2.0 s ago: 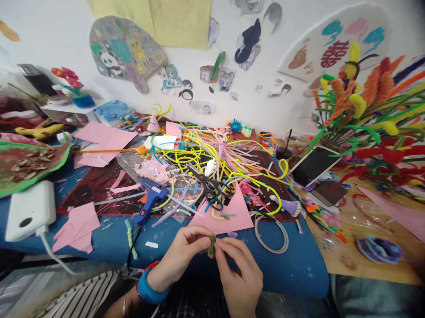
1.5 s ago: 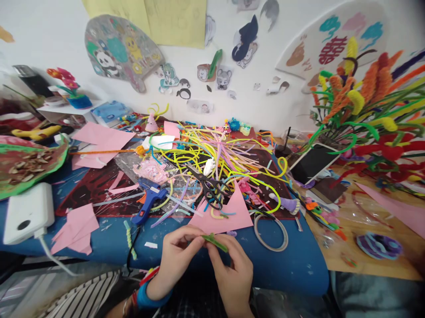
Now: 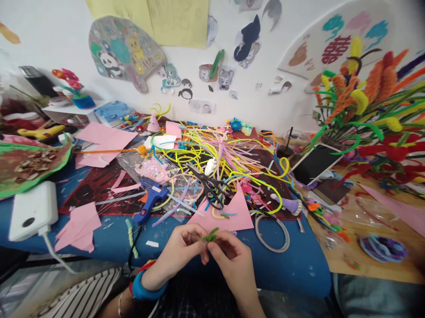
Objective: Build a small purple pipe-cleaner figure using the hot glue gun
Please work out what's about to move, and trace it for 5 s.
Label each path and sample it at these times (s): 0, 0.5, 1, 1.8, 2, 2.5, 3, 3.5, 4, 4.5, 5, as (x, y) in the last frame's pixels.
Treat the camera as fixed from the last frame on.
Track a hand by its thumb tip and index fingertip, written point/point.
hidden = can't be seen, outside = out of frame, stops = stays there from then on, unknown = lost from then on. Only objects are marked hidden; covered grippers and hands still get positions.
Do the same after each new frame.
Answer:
small green pipe-cleaner piece: (211, 236) (214, 247) (212, 256) (220, 233) (222, 233) (210, 243) (210, 240) (210, 247) (211, 235) (214, 239) (212, 239)
left hand: (213, 242)/(208, 243) (209, 252)/(214, 245) (206, 254)/(210, 258) (215, 235)/(214, 232) (215, 237)/(212, 229) (213, 238)/(212, 237) (213, 230)/(214, 238) (214, 239)/(216, 245) (215, 236)/(210, 239) (217, 238)/(214, 242) (215, 232)/(216, 237)
right hand: (210, 242)/(208, 242) (210, 247)/(207, 256) (204, 254)/(207, 261) (218, 235)/(216, 236) (218, 234)/(220, 232) (218, 240)/(214, 241) (218, 238)/(212, 241) (226, 246)/(211, 250) (228, 245)/(212, 235) (233, 247)/(216, 243) (227, 237)/(214, 238)

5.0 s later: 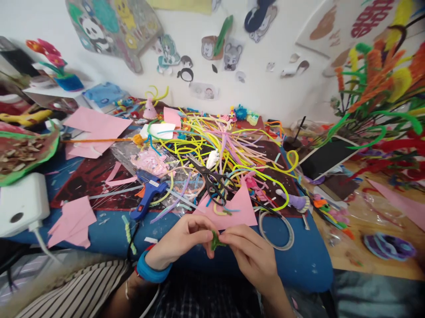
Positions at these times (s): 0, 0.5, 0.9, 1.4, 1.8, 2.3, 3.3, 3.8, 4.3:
small green pipe-cleaner piece: (215, 241) (215, 236) (217, 217) (221, 213) (222, 218) (221, 223) (222, 213) hidden hidden
left hand: (218, 234)/(218, 237) (217, 228)/(214, 237) (217, 218)/(216, 219) (213, 212)/(216, 211) (213, 221)/(217, 219) (209, 226)/(215, 226) (221, 213)/(222, 222) (211, 213)/(209, 223) (193, 224)/(196, 231)
right hand: (231, 239)/(217, 241) (222, 240)/(218, 240) (222, 229)/(219, 223) (227, 221)/(223, 215) (227, 225)/(221, 224) (224, 227)/(220, 225) (228, 219)/(224, 219) (179, 249)/(169, 252) (176, 247)/(165, 246)

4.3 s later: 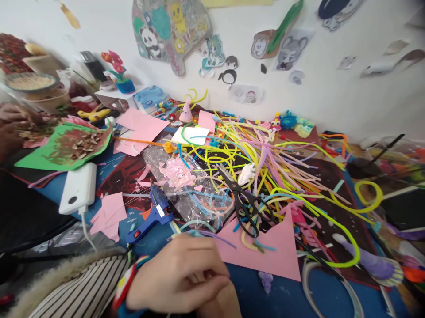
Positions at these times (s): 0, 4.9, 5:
blue hot glue gun: (157, 214) (83, 198) (104, 195)
left hand: (222, 269)/(224, 279) (103, 213)/(94, 209) (115, 211)/(108, 207)

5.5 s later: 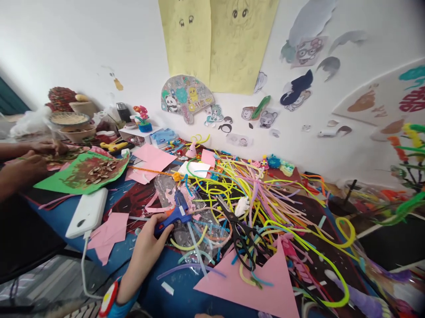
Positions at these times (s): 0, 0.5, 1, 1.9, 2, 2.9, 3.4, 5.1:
small green pipe-cleaner piece: hidden (225, 299) (219, 296) (226, 316) outside outside outside outside
blue hot glue gun: (178, 213) (168, 210) (166, 213) stops
left hand: (170, 222)/(165, 218) (167, 227)/(167, 223) (224, 293)/(218, 304) (219, 316)/outside outside outside outside (212, 310)/outside

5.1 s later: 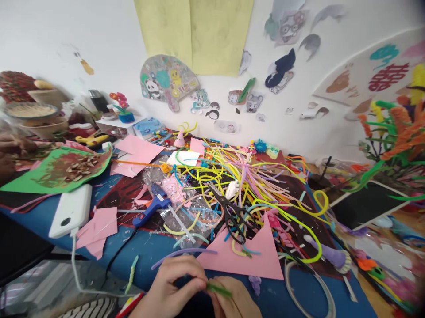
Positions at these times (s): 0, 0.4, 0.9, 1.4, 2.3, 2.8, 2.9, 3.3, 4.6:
small green pipe-cleaner piece: (218, 289) hidden hidden hidden (222, 263) (219, 274) (218, 274) (220, 277) (221, 276)
left hand: (206, 280)/(207, 292) (161, 229)/(157, 218) (150, 210)/(147, 204) (214, 263)/(220, 256) (216, 259)/(213, 271) (222, 274)/(220, 273) (223, 272)/(219, 274) (225, 269)/(220, 279) (226, 275)/(221, 284)

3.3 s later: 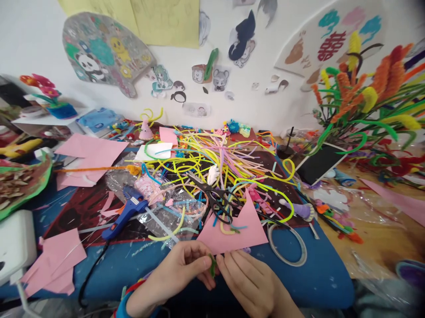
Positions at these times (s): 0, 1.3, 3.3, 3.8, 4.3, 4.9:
small green pipe-cleaner piece: (213, 266) (214, 265) (190, 225) (197, 228) (196, 227) (195, 231)
black scissors: (214, 194) (214, 194) hidden hidden (209, 240) (206, 198)
left hand: (217, 257)/(214, 267) (219, 262)/(215, 271) (186, 223)/(185, 232) (195, 226)/(192, 237) (194, 222)/(192, 233) (194, 221)/(193, 233)

